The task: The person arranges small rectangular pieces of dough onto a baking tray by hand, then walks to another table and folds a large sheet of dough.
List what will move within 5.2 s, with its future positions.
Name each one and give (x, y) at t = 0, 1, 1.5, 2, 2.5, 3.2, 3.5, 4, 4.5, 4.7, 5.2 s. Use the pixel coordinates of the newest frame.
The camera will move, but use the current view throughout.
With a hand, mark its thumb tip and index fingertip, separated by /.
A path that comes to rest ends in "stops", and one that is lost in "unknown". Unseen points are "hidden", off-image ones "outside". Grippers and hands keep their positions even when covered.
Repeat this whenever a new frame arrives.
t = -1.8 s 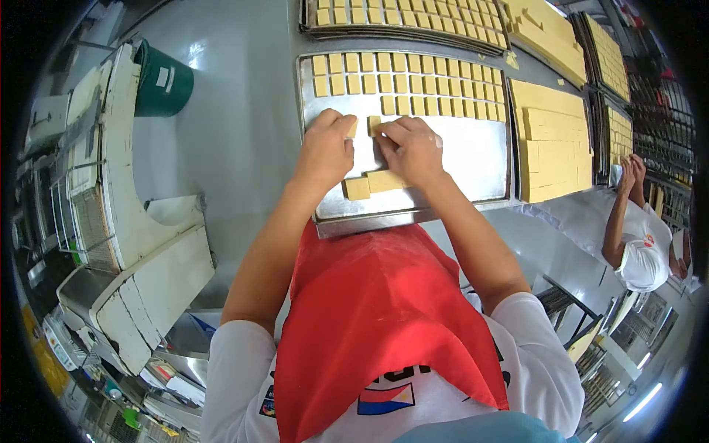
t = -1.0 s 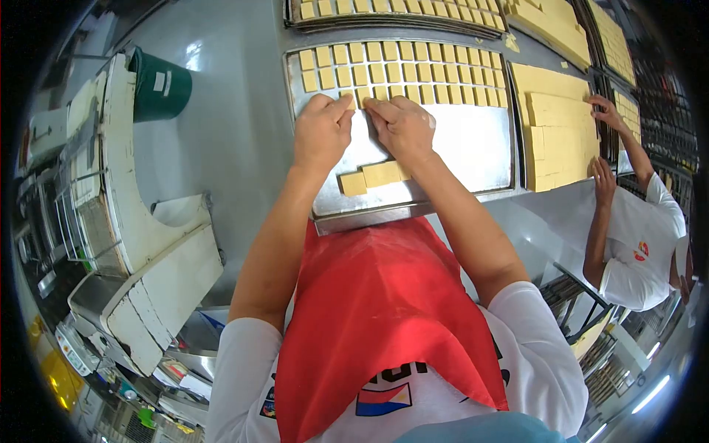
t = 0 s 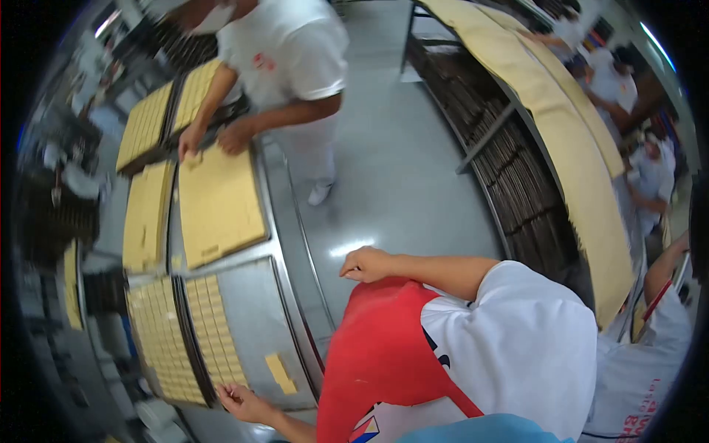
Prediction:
large dough sheet: (559, 127) (559, 127) (559, 127) (559, 127) (470, 30) (466, 34) (458, 39) (457, 40) (466, 23) (478, 31) (462, 29)
left hand: (231, 385)/(217, 382) (399, 139)/(391, 114) (430, 56)/(422, 55) (416, 20)/(419, 26) (409, 5)/(414, 12) (421, 9)/(421, 13) (417, 5)/(420, 10) (417, 1)/(423, 5) outside outside/(424, 5) (429, 5)/(431, 7)
right hand: (346, 275)/(340, 273) (454, 172)/(452, 172) (468, 126)/(467, 128) (447, 18)/(447, 15) (427, 13)/(430, 12) (460, 17)/(467, 18) (466, 15)/(475, 19) (468, 17)/(475, 19) (431, 6)/(432, 7) (440, 9)/(439, 10) (440, 3)/(438, 1)

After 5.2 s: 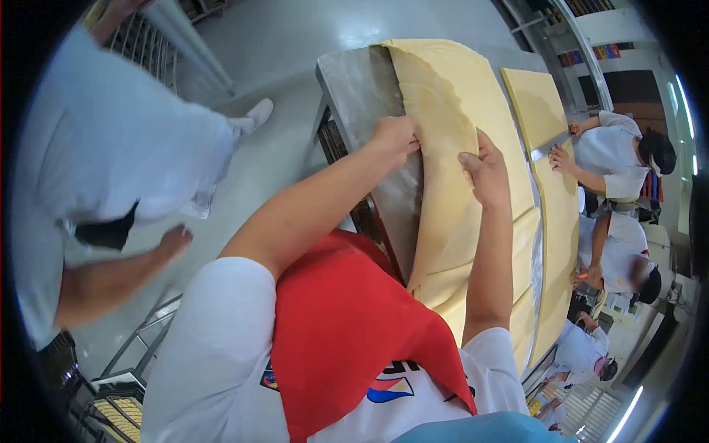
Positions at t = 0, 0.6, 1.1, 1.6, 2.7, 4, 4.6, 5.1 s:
large dough sheet: (471, 216) (476, 223) (468, 220) (470, 217) (485, 227) (489, 237) (479, 245) (480, 246)
left hand: (421, 123)/(424, 123) (409, 69)/(414, 69) (413, 40)/(414, 41) (400, 79)/(425, 84) (314, 131)/(320, 138) (412, 188)/(410, 177) (393, 213)/(387, 206) (402, 276)/(404, 272)
right hand: (459, 158)/(458, 128) (468, 160)/(466, 124) (460, 159)/(457, 131) (465, 155)/(464, 126) (430, 169)/(441, 149) (540, 170)/(544, 172) (486, 175)/(497, 158) (363, 201)/(380, 165)

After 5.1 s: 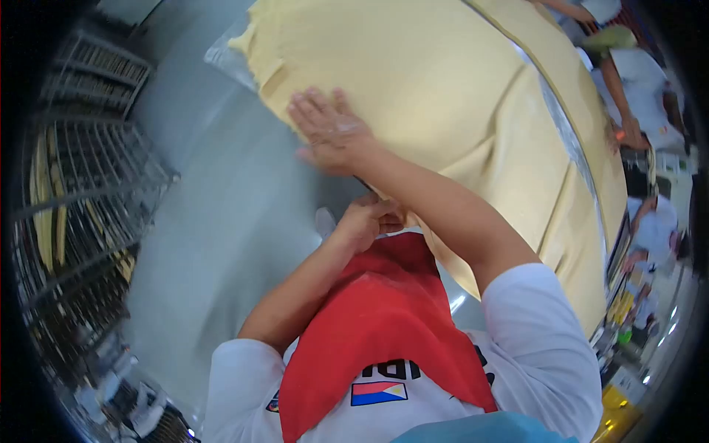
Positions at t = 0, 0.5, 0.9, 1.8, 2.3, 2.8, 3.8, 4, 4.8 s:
large dough sheet: (465, 127) (507, 169) (501, 169) (539, 216) (567, 235) (552, 228) (553, 208) (537, 209) (553, 212)
left hand: (393, 205)/(397, 200) (324, 136)/(334, 129) (307, 118)/(301, 118) (477, 272)/(469, 252) (556, 291)/(551, 268) (515, 277)/(513, 268) (482, 247)/(480, 237) (474, 234)/(470, 224) (489, 250)/(484, 243)
right hand: (299, 147)/(296, 103) (420, 154)/(413, 131) (460, 217)/(454, 196) (563, 148)/(560, 141) (613, 145)/(612, 127) (599, 172)/(602, 164) (483, 212)/(473, 187) (508, 114)/(506, 89) (486, 184)/(481, 157)

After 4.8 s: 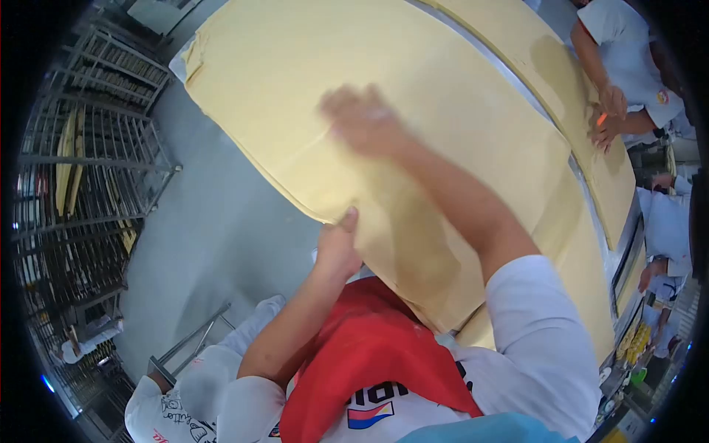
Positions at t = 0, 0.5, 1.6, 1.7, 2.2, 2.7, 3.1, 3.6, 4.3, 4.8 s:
large dough sheet: (432, 144) (418, 194) (466, 219) (465, 209) (487, 236) (525, 269) (513, 256) (482, 232) (470, 246) (513, 267)
left hand: (357, 207)/(363, 204) (391, 254)/(398, 250) (403, 279)/(413, 253) (426, 289)/(427, 267) (460, 317)/(467, 298) (503, 361)/(500, 331) (482, 325)/(488, 313) (454, 307)/(464, 295) (454, 320)/(459, 314) (493, 351)/(491, 335)
right hand: (340, 126)/(332, 100) (404, 151)/(400, 118) (522, 185)/(522, 165) (543, 189)/(550, 174) (562, 176)/(572, 163) (629, 217)/(628, 203) (613, 229)/(613, 219) (518, 166)/(520, 143) (385, 270)/(371, 243) (574, 273)/(582, 267)

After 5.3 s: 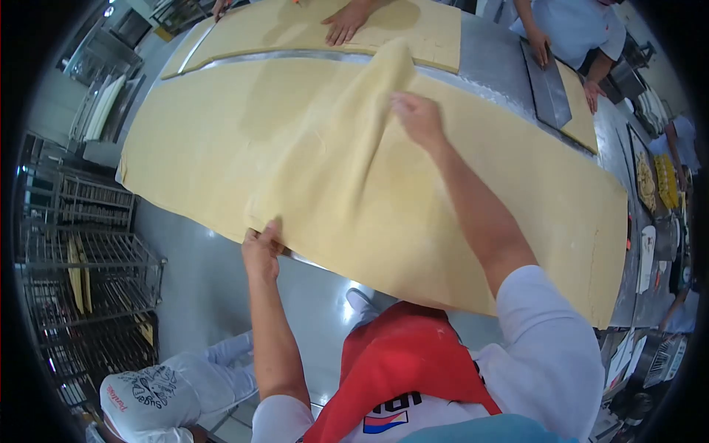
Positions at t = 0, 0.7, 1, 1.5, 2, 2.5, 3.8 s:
large dough sheet: (349, 166) (365, 173) (388, 188) (393, 182) (368, 194) (396, 197) (488, 224)
left hand: (263, 218)/(266, 219) (351, 238)/(335, 220) (428, 280)/(414, 246) (429, 267)/(438, 258) (407, 277)/(413, 268) (454, 305)/(452, 294) (488, 299)/(471, 285)
right hand: (399, 105)/(397, 93) (461, 81)/(459, 72) (539, 75)/(537, 72) (538, 106)/(539, 96) (425, 118)/(418, 97) (332, 290)/(308, 268) (550, 156)/(553, 136)

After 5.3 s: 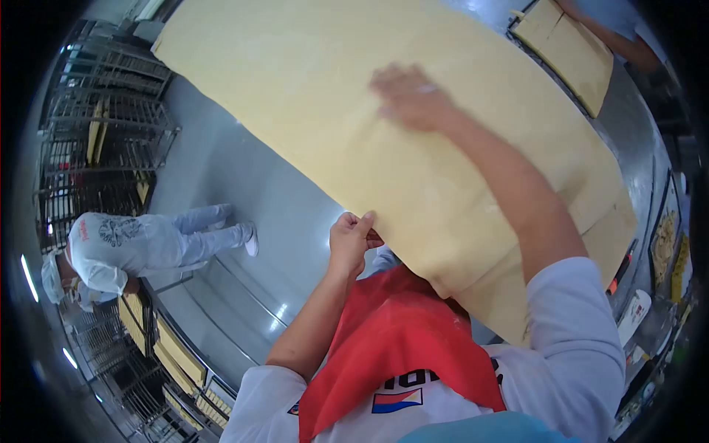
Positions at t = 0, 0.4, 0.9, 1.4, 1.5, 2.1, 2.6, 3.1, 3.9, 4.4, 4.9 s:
large dough sheet: (388, 127) (451, 142) (494, 193) (529, 198) (531, 199) (528, 194) (534, 228) (555, 263) (495, 225) (492, 239) (490, 225)
knife with black and orange handle: (622, 269) (622, 269) (622, 274) (642, 290) (642, 303) (632, 329) (627, 334) stops
left hand: (369, 213)/(370, 218) (405, 239)/(414, 234) (421, 263)/(437, 253) (457, 307)/(453, 278) (459, 303)/(453, 279) (459, 289)/(449, 268) (406, 216)/(403, 204) (464, 283)/(465, 265) (478, 292)/(475, 275) (495, 303)/(492, 290) (489, 314)/(485, 311)
right hand: (387, 110)/(379, 82) (367, 172)/(362, 140) (615, 286)/(621, 288) (633, 294)/(642, 292) (633, 309)/(641, 307) (623, 328)/(630, 323) (606, 287)/(599, 285) (637, 316)/(640, 306) (586, 347)/(592, 337) (574, 359)/(577, 352) (573, 356)/(573, 358)

